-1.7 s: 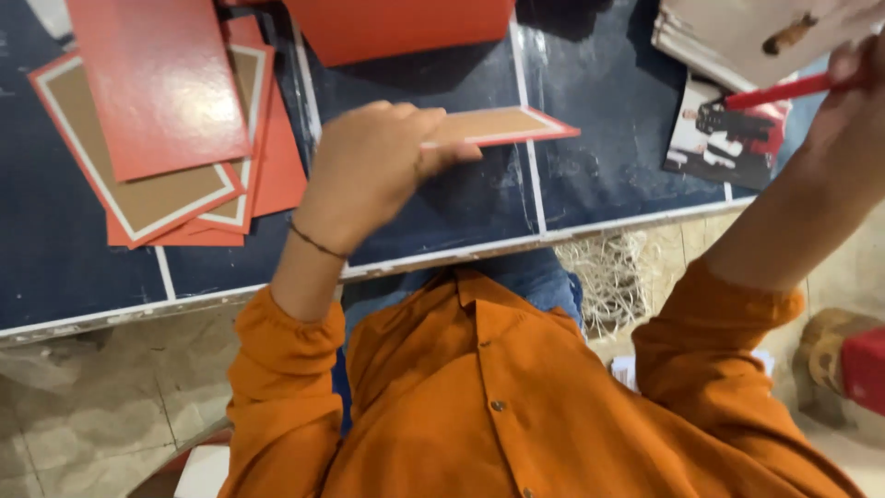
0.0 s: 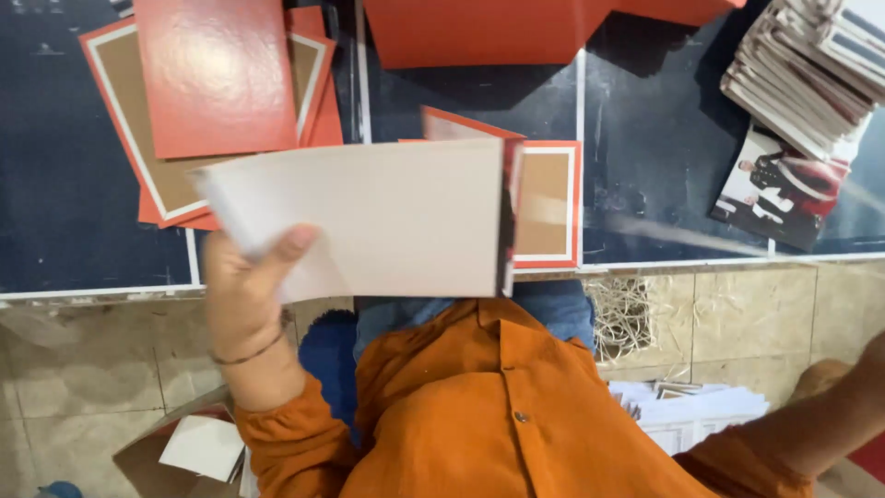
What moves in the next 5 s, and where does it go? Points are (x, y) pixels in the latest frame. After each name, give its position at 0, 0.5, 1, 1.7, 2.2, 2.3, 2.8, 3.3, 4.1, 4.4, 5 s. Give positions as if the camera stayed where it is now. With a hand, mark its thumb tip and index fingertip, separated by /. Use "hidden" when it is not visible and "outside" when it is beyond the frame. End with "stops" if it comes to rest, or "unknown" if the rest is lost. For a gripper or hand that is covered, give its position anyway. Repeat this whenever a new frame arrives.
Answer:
orange-edged brown cover board: (532, 203) (532, 203) (532, 203) (532, 203) (532, 203) (532, 203) (532, 203) (532, 203) (532, 203) (532, 203) (424, 176)
folded wedding photo invitation: (373, 221) (443, 268) (565, 292) (495, 230) (489, 216) (489, 216) (488, 214) (490, 211) (491, 207) (489, 206) (490, 214)
red stick tool: hidden (741, 359) (705, 309) (614, 246) (583, 239) (582, 238) (584, 237) (584, 235) (597, 223) (597, 223) (580, 213)
left hand: (309, 226)/(303, 221) (385, 264)/(410, 300) (428, 246)/(403, 185) (425, 236)/(400, 251) (410, 213)/(397, 231) (410, 213)/(397, 233) (410, 211)/(397, 235) (411, 210)/(399, 232) (413, 198)/(403, 220) (412, 196)/(401, 216) (441, 227)/(441, 241)

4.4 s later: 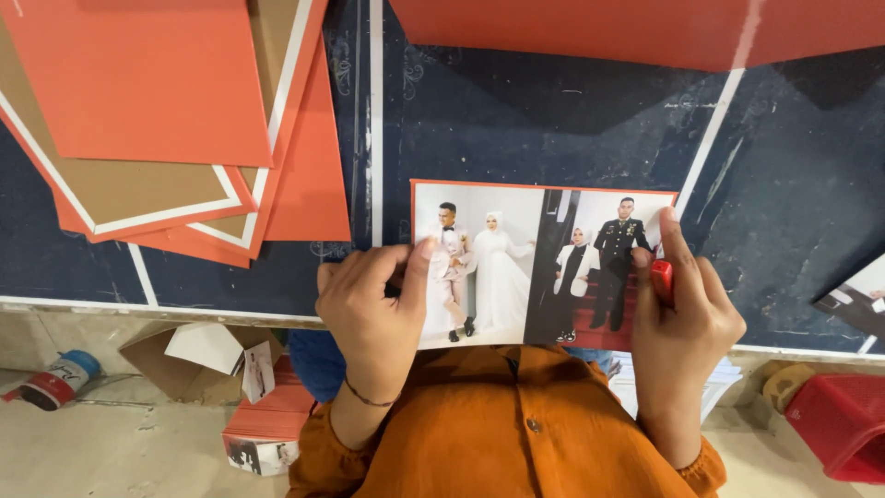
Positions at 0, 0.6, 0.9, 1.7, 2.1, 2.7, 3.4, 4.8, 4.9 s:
orange-edged brown cover board: (542, 187) (441, 235) (530, 190) (522, 279) (520, 274) (565, 212) stops
folded wedding photo invitation: (535, 266) (535, 282) (545, 279) (576, 181) (729, 218) (582, 305) (547, 348) (557, 283) (556, 283)
red stick tool: (662, 277) (641, 254) (782, 223) (782, 269) stops
left hand: (434, 244)/(416, 263) (470, 319)/(465, 324) (446, 302)/(428, 315) (551, 309)/(510, 214) (560, 297)/(560, 234) (450, 328)/(475, 302) (442, 329)/(434, 289) (452, 257)/(426, 265) (453, 256)/(427, 264)
right hand: (650, 248)/(669, 217) (613, 251)/(654, 233) (800, 236)/(813, 208) (674, 291)/(657, 289) (842, 246)/(843, 304) (659, 386)/(718, 381) (680, 323)/(716, 283) (671, 259)/(690, 238) (672, 258)/(691, 239)

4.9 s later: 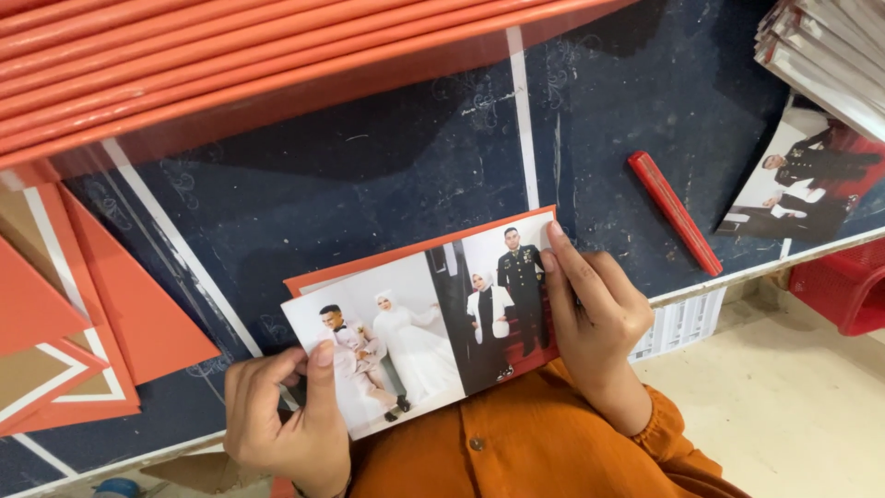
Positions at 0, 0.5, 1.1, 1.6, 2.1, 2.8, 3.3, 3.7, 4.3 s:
left hand: (325, 338)/(307, 353) (326, 338)/(309, 351) (326, 334)/(314, 344) (317, 329)/(313, 344) (325, 321)/(312, 340) (329, 312)/(313, 334) (318, 313)/(311, 347) (317, 304)/(311, 340) (324, 338)/(300, 353)
right hand: (553, 252)/(559, 230) (554, 248)/(558, 228) (555, 245)/(558, 223) (553, 242)/(555, 225) (551, 245)/(554, 223) (559, 276)/(592, 213) (553, 332)/(562, 325) (546, 324)/(561, 327) (635, 197)/(628, 173)

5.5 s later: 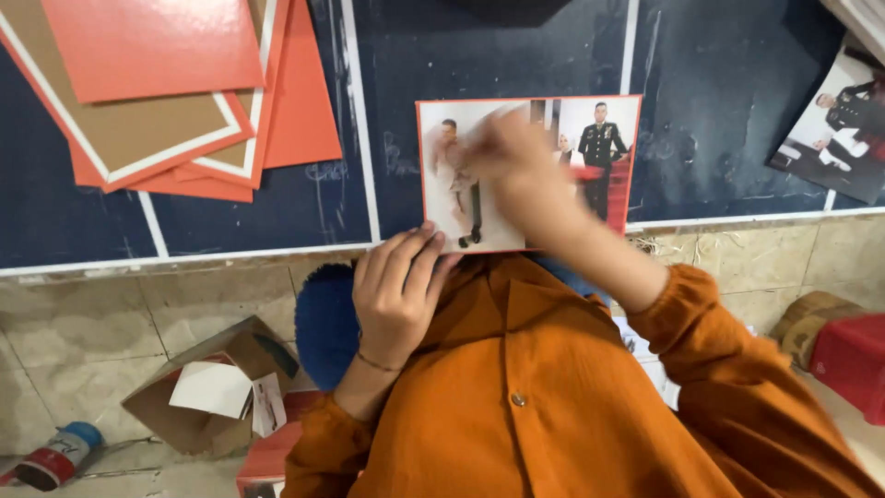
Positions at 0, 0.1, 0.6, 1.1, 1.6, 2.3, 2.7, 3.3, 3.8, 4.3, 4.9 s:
folded wedding photo invitation: (530, 173) (530, 173) (530, 173) (565, 159) (543, 155) (539, 160) (544, 167) (634, 102) stops
red stick tool: (574, 173) (521, 194) (536, 282) (832, 197) (500, 81) (745, 203) (545, 185) (540, 208) hidden hidden (599, 328)
orange-edged brown cover board: hidden hidden hidden hidden hidden hidden hidden outside outside (644, 100) (566, 200)
left hand: (459, 249)/(441, 236) (457, 251)/(441, 244) (453, 237)/(444, 189) (484, 271)/(465, 204) (457, 225)/(419, 212) (438, 239)/(415, 204) (510, 169)/(499, 119) outside outside (556, 180)/(597, 151) (540, 237)/(558, 226)
right hand: (485, 167)/(451, 143) (424, 205)/(391, 180) (473, 305)/(443, 291) (798, 182)/(855, 175) (521, 119)/(508, 76) (764, 241)/(775, 198) (553, 210)/(543, 170) (557, 218)/(544, 205) unknown

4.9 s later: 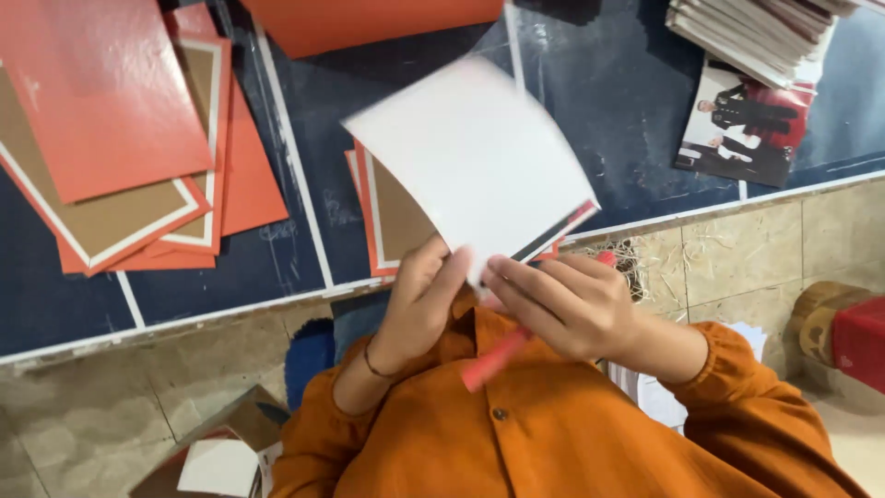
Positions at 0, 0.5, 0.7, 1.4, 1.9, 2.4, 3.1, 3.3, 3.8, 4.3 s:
red stick tool: (526, 336) (451, 346) (534, 253) (747, 257) (651, 211) (715, 219) (782, 212) (791, 221) (642, 248) (552, 196)
orange-edged brown cover board: (408, 214) (408, 214) (408, 214) (408, 214) (408, 214) (408, 214) (417, 180) (430, 191) (445, 171) (445, 171)
folded wedding photo invitation: (477, 166) (529, 174) (535, 208) (335, 230) (435, 280) (550, 285) (631, 183) (620, 217) (485, 251) (457, 208)
left hand: (452, 258)/(476, 247) (396, 288)/(473, 269) (467, 329)/(475, 268) (226, 275)/(222, 322) (371, 288)/(410, 322) (442, 238)/(478, 160) (466, 243)/(458, 189) (452, 253)/(453, 203) (373, 266)/(379, 279) (371, 241)/(356, 254)
right hand: (491, 280)/(497, 271) (450, 309)/(461, 308) (464, 308)/(482, 301) (705, 262)/(713, 265) (651, 234)/(600, 200) (621, 262)/(623, 172) (741, 194)/(767, 166) (771, 186)/(778, 194) (597, 209)/(615, 171) (541, 176)/(546, 142)

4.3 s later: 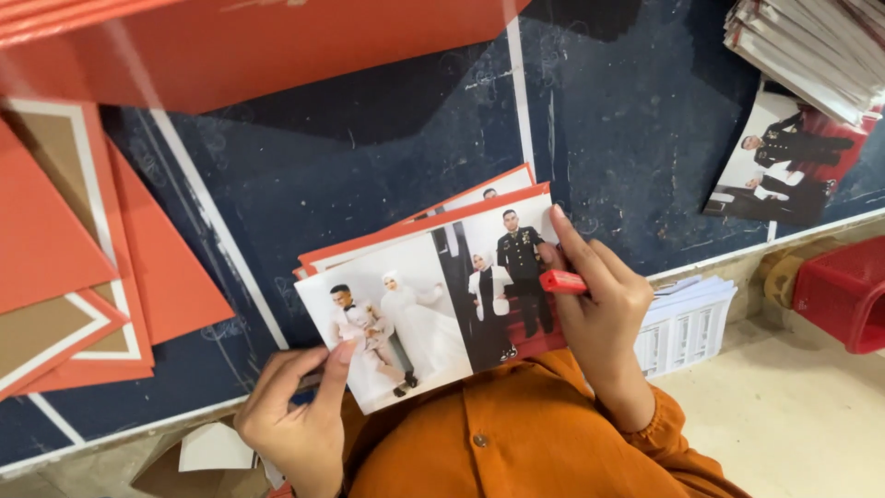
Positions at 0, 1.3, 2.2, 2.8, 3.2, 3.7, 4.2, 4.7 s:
red stick tool: (564, 282) (555, 263) (566, 253) (560, 248) (600, 237) (554, 254) (554, 255) (544, 259)
folded wedding photo invitation: (449, 297) (447, 289) (450, 290) (475, 300) (528, 292) (449, 288) stops
left hand: (348, 340)/(331, 356) (344, 329)/(334, 343) (340, 322)/(338, 335) (402, 386)/(398, 392) (527, 420)/(493, 424) (337, 322)/(329, 331) (327, 319)/(326, 334) (337, 310)/(327, 330)
right hand: (550, 249)/(559, 214) (553, 238)/(554, 204) (559, 230)/(556, 204) (572, 234)/(551, 203) (558, 230)/(549, 202) (564, 233)/(551, 207) (564, 237)/(546, 207) (555, 241)/(548, 204)

